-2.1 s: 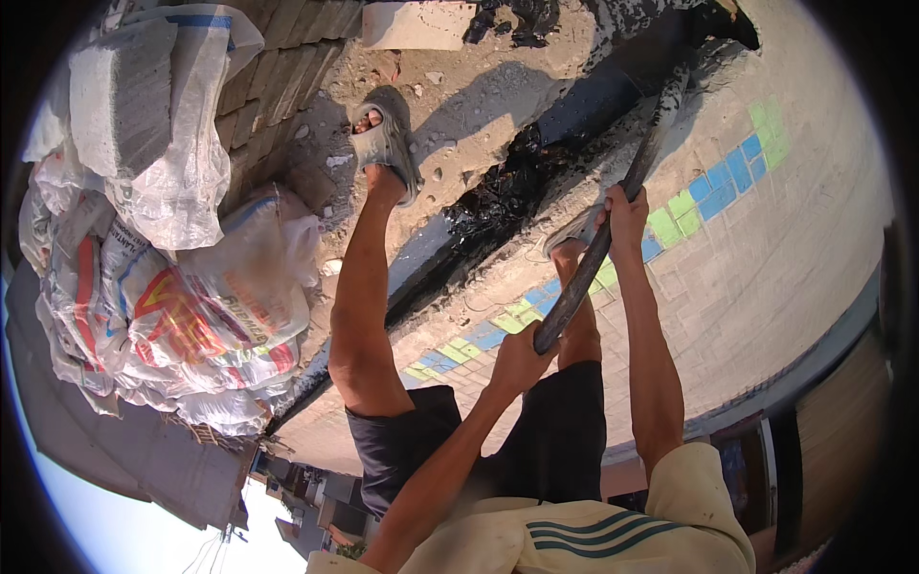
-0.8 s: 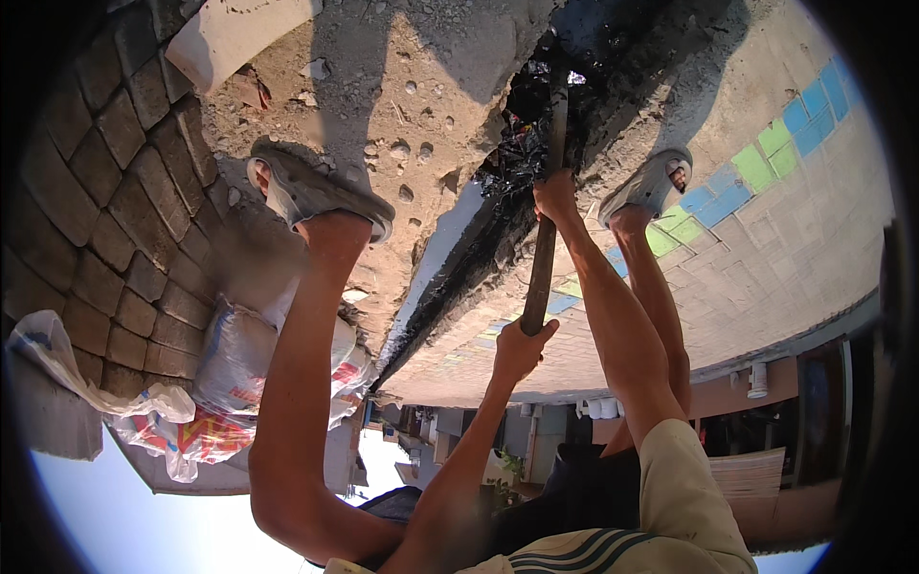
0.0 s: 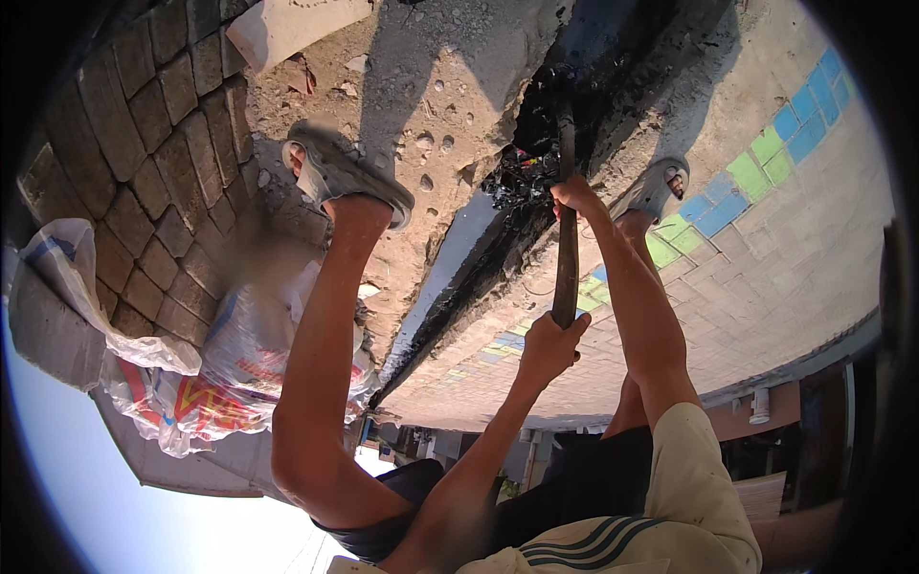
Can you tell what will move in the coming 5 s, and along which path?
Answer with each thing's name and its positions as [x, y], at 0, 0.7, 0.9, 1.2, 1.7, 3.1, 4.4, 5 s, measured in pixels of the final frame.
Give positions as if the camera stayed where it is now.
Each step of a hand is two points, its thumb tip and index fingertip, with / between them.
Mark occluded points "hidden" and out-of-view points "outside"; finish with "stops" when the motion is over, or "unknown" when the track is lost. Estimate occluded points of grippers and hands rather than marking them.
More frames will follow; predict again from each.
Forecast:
long wooden-handled hoe: [567, 165] [747, 458] hidden hidden [833, 187] [597, 108] [560, 185] [622, 232]
right hand: [550, 191]/[554, 200] [773, 295]/[780, 295] unknown

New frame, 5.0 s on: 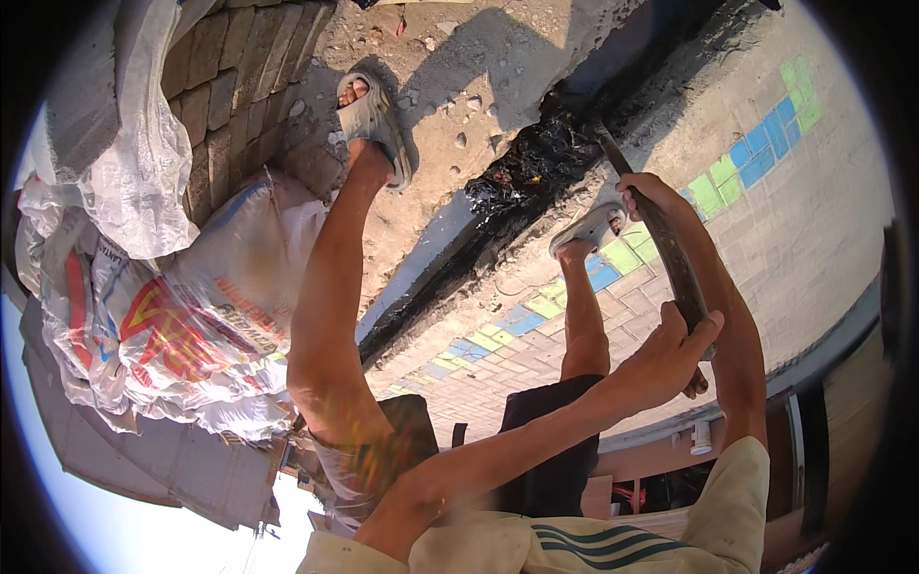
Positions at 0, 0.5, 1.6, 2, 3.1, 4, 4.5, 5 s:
long wooden-handled hoe: [623, 169] hidden [648, 165] [596, 161] [548, 169] [674, 173] hidden [627, 71]

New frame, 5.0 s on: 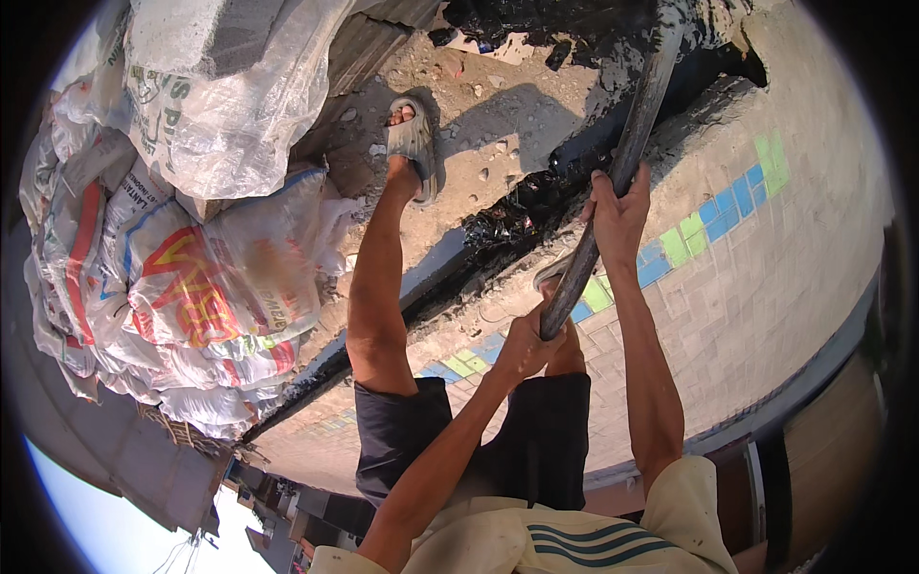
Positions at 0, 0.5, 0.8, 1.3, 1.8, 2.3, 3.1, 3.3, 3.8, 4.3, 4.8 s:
long wooden-handled hoe: [632, 143] [634, 223] [606, 210] [566, 199] [542, 216] [546, 219] [619, 231] [621, 231] [608, 255] stops
left hand: [564, 329]/[557, 308] [554, 338]/[541, 332] [549, 308]/[536, 308] [527, 275]/[516, 279] [513, 304]/[503, 310] [528, 304]/[517, 309] [677, 349]/[659, 367] [687, 352]/[667, 369] [534, 231]/[529, 231] [538, 210]/[529, 207] [538, 203]/[530, 204]
right hand: [596, 172]/[610, 164] [608, 235]/[614, 241] [583, 220]/[588, 225] [550, 202]/[559, 209] [523, 231]/[533, 233] [521, 235]/[526, 237] [611, 251]/[617, 257] [615, 252]/[625, 255] [603, 275]/[611, 277] [614, 286]/[615, 287] [614, 290]/[616, 289]

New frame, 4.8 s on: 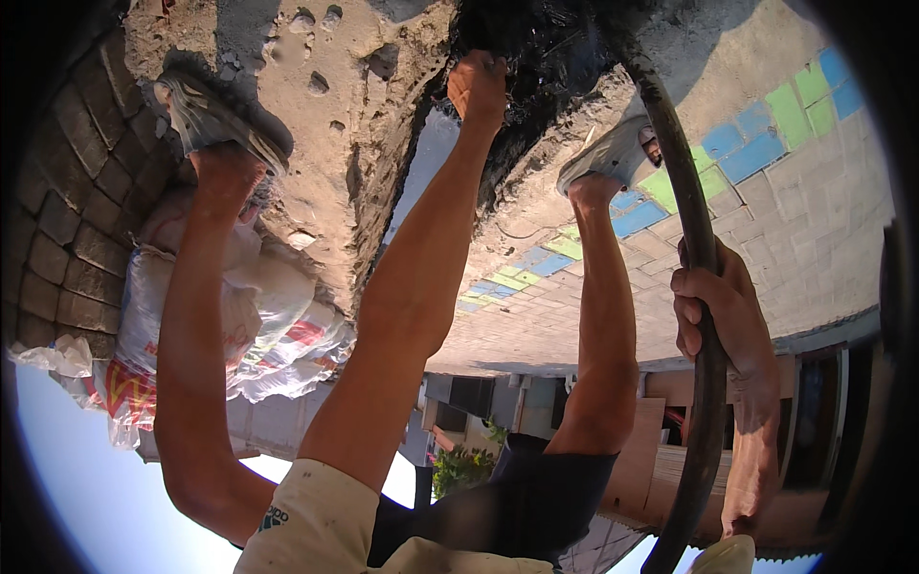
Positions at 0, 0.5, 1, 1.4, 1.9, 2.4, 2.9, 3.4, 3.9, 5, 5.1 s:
long wooden-handled hoe: [682, 169] [700, 174] [770, 210] [758, 251] [719, 257] [633, 141] [559, 28] [493, 110] [489, 112] hidden hidden
black sludge-soaked rag: [495, 37] [502, 40] [484, 63] [484, 42] hidden hidden hidden hidden hidden hidden hidden
left hand: [506, 58]/[493, 64] [519, 78]/[505, 78] [488, 127]/[477, 128] [460, 158]/[455, 155] unknown
right hand: [681, 275]/[688, 264] [693, 309]/[699, 306] [727, 382]/[737, 376] [719, 359]/[726, 357] [673, 305]/[669, 328] [575, 166]/[590, 169] [535, 43]/[553, 52] [477, 136]/[498, 138] [472, 140]/[489, 145] unknown

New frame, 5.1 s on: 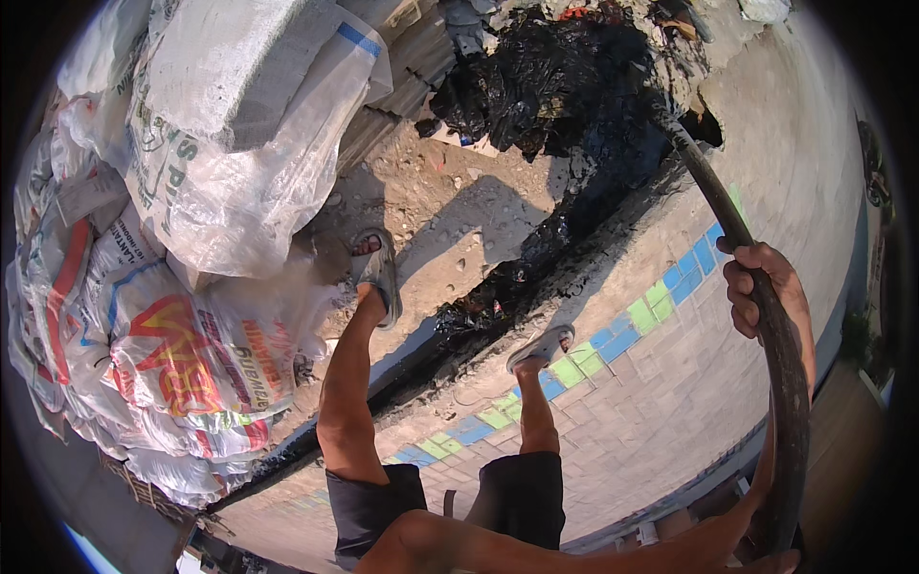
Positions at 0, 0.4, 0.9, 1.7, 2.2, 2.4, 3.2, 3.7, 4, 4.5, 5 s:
long wooden-handled hoe: [721, 201] [607, 153] [655, 282] [540, 293] [514, 316] [511, 315] [562, 307] [681, 294] [676, 248] [655, 257] [625, 254]
left hand: [778, 526]/[751, 497] [579, 312]/[570, 303] [569, 413]/[559, 392] [516, 366]/[502, 371] [497, 392]/[482, 399] [497, 391]/[483, 399] [601, 369]/[602, 388] [782, 459]/[759, 464] [690, 538]/[666, 509] [574, 401]/[561, 388] [591, 344]/[579, 345]
right hand: [737, 244]/[717, 242] [587, 165]/[594, 165] [619, 301]/[624, 307] [520, 299]/[525, 308] [494, 332]/[502, 336] [490, 332]/[498, 336] [555, 321]/[560, 328] [688, 299]/[680, 304] [695, 290]/[683, 284] [621, 279]/[628, 278] [606, 262]/[610, 265]

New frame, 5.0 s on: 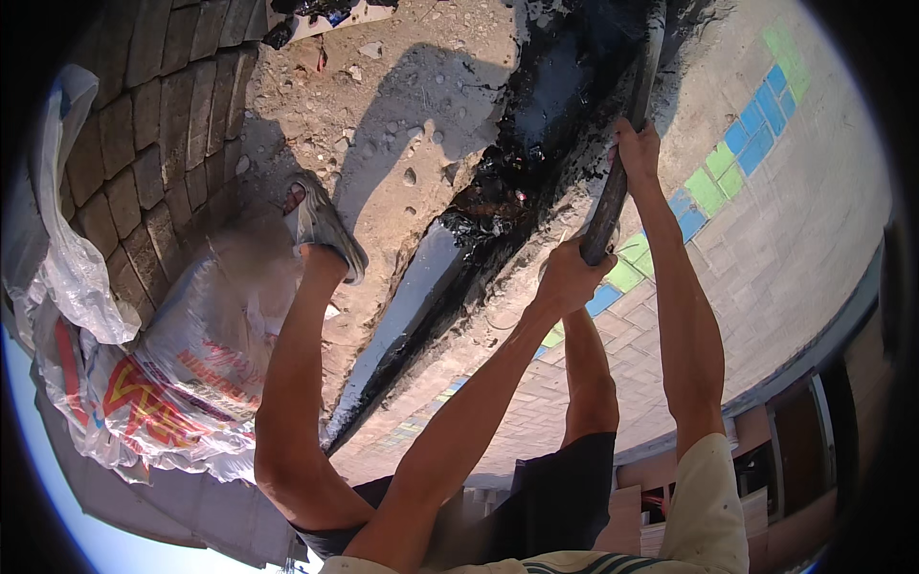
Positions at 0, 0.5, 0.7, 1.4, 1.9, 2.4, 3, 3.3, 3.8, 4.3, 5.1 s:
long wooden-handled hoe: [640, 100] [595, 82] [593, 98] [570, 137] [563, 139] [557, 131] [689, 174] [739, 57] [668, 128] [636, 161] [534, 185]
left hand: [618, 258]/[600, 259] [589, 183]/[569, 202] [579, 208]/[555, 227] [579, 244]/[566, 268] [576, 241]/[562, 268] [584, 226]/[583, 253] unknown
right hand: [616, 119]/[623, 123] [581, 88]/[581, 97] [574, 111]/[574, 122] [557, 152]/[574, 149] [554, 154]/[557, 161] [560, 146]/[565, 154] [738, 208]/[729, 221] [797, 324]/[774, 271] [578, 220]/[610, 197] [599, 185]/[609, 192] [520, 202]/[530, 208]

